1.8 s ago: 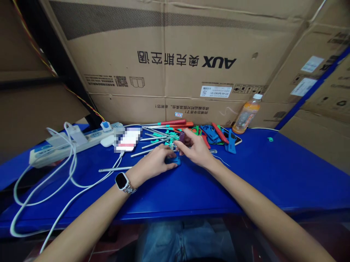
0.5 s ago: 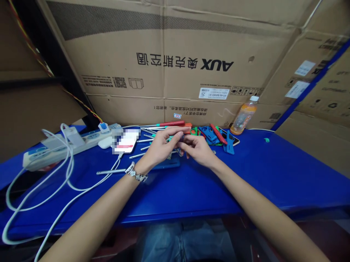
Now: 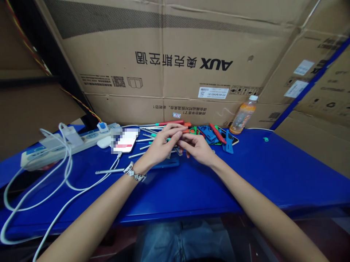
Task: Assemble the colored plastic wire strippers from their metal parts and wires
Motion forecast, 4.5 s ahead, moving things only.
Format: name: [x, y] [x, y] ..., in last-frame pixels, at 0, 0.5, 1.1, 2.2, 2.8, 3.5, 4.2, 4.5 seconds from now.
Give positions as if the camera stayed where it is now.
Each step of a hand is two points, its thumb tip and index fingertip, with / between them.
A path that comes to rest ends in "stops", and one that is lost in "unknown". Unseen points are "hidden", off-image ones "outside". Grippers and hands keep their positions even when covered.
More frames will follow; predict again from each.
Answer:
screwdriver with clear purple and red handle: hidden hidden hidden [181, 140] [167, 175] [205, 187] [191, 169] [192, 146]
blue plastic tool with long metal tube: [164, 164] [164, 164] [164, 164] [171, 162] stops
left hand: [184, 133]/[191, 130] [182, 135]/[188, 133] [183, 135]/[187, 131] [176, 165]/[176, 161] [177, 163]/[179, 159] [175, 161]/[175, 157] [177, 152]/[181, 146] [176, 146]/[177, 148]
right hand: [176, 143]/[175, 144] [176, 144]/[174, 146] [177, 142]/[176, 145] [174, 146]/[181, 140] [173, 144]/[170, 145] [176, 152]/[177, 154] [178, 150]/[184, 157] [177, 141]/[180, 150]

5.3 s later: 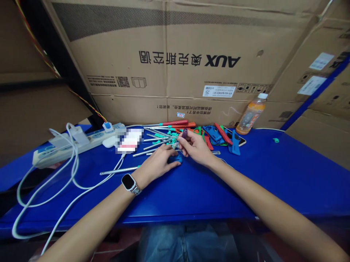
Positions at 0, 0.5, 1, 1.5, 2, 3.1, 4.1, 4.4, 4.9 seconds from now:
screwdriver with clear purple and red handle: [184, 136] [183, 142] [181, 139] [181, 138] [184, 136] [188, 160] stops
blue plastic tool with long metal tube: [173, 159] [173, 159] [174, 158] [174, 159] [172, 159] [179, 144] [174, 120] stops
left hand: [181, 163]/[180, 157] [180, 162]/[181, 156] [180, 163]/[181, 156] [180, 162]/[180, 156] [178, 165]/[178, 154] [179, 149]/[183, 141] [163, 120]/[167, 120] [163, 121]/[166, 122] [181, 131]/[183, 131]
right hand: [177, 138]/[179, 142] [180, 134]/[179, 134] [180, 132]/[177, 135] [181, 130]/[178, 132] [179, 138]/[179, 136] [182, 151]/[177, 141] [185, 119]/[183, 118] [185, 120]/[183, 118] [204, 129]/[201, 129]

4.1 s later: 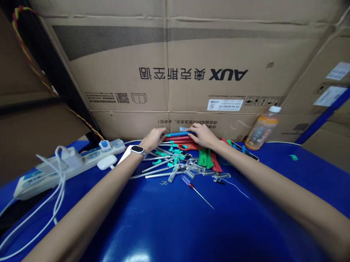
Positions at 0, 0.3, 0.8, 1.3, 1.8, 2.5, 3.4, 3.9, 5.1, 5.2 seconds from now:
green plastic handle shell with loop: [203, 157] [203, 157] [203, 157] [209, 155] [195, 162] [172, 203] stops
left hand: [164, 135]/[168, 135] [164, 136]/[168, 137] [185, 149]/[186, 149] [198, 154]/[199, 146] [187, 161]/[188, 153] [171, 198]/[172, 190] [166, 156]/[167, 157] [168, 153]/[177, 150] [171, 157]/[172, 157] [172, 156]/[173, 158]
right hand: [188, 134]/[186, 132] [189, 135]/[186, 132] [210, 146]/[207, 145] [210, 155]/[209, 150] [193, 158]/[193, 162] [178, 188]/[183, 194] [183, 165]/[183, 164] [174, 170]/[185, 172] [184, 167]/[183, 161] [184, 167]/[183, 161]

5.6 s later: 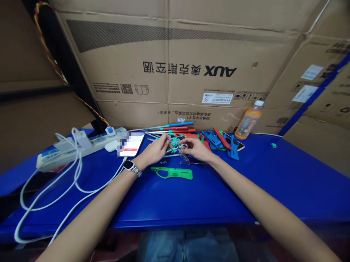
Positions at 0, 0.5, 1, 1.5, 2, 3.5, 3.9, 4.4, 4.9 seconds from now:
left hand: [169, 141]/[171, 142] [169, 139]/[170, 141] [167, 137]/[170, 136] [168, 134]/[171, 132] [168, 132]/[170, 130] [173, 164]/[173, 163] [171, 165]/[170, 164] [172, 166]/[173, 165] [171, 171]/[172, 175]
right hand: [181, 152]/[178, 145] [183, 144]/[181, 143] [181, 152]/[180, 149] [178, 149]/[178, 149] [169, 149]/[170, 145] [174, 167]/[174, 163] [173, 169]/[173, 163] [175, 163]/[176, 156] [179, 167]/[177, 163]

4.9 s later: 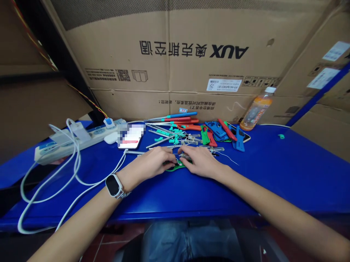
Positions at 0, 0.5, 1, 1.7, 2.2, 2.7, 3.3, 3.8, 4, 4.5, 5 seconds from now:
green plastic handle shell with loop: [178, 166] [180, 163] [180, 162] [180, 162] [184, 161] stops
small clear plastic part with thin wire: [183, 158] [183, 156] [184, 156] [183, 156] [188, 153] [191, 159] [189, 159] [188, 159] stops
left hand: [173, 164]/[175, 167] [175, 163]/[175, 170] [174, 164]/[172, 172] [170, 167]/[175, 171] [180, 158]/[179, 151] [181, 164]/[181, 158] [182, 163]/[181, 160] stops
right hand: [182, 159]/[179, 155] [182, 158]/[179, 153] [183, 158]/[178, 154] [183, 158]/[178, 153] [188, 156]/[186, 153] [190, 162]/[188, 160] [193, 161]/[191, 162] [193, 161]/[190, 164] stops

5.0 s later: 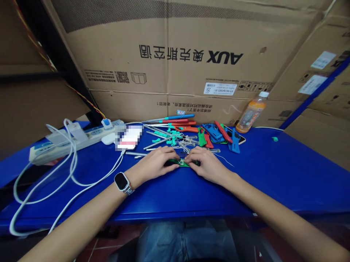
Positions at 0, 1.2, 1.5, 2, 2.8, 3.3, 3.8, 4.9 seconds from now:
green plastic handle shell with loop: [182, 163] [173, 164] stops
left hand: [180, 165]/[181, 161] [168, 159]/[170, 163] [167, 160]/[168, 164] [164, 164]/[166, 167] [164, 163]/[168, 167] [161, 165]/[167, 160] [160, 162]/[164, 163] [161, 162]/[161, 164]
right hand: [189, 163]/[185, 165] [178, 158]/[176, 160] [179, 158]/[176, 159] [179, 157]/[177, 160] [176, 157]/[176, 160] [180, 158]/[178, 160] stops

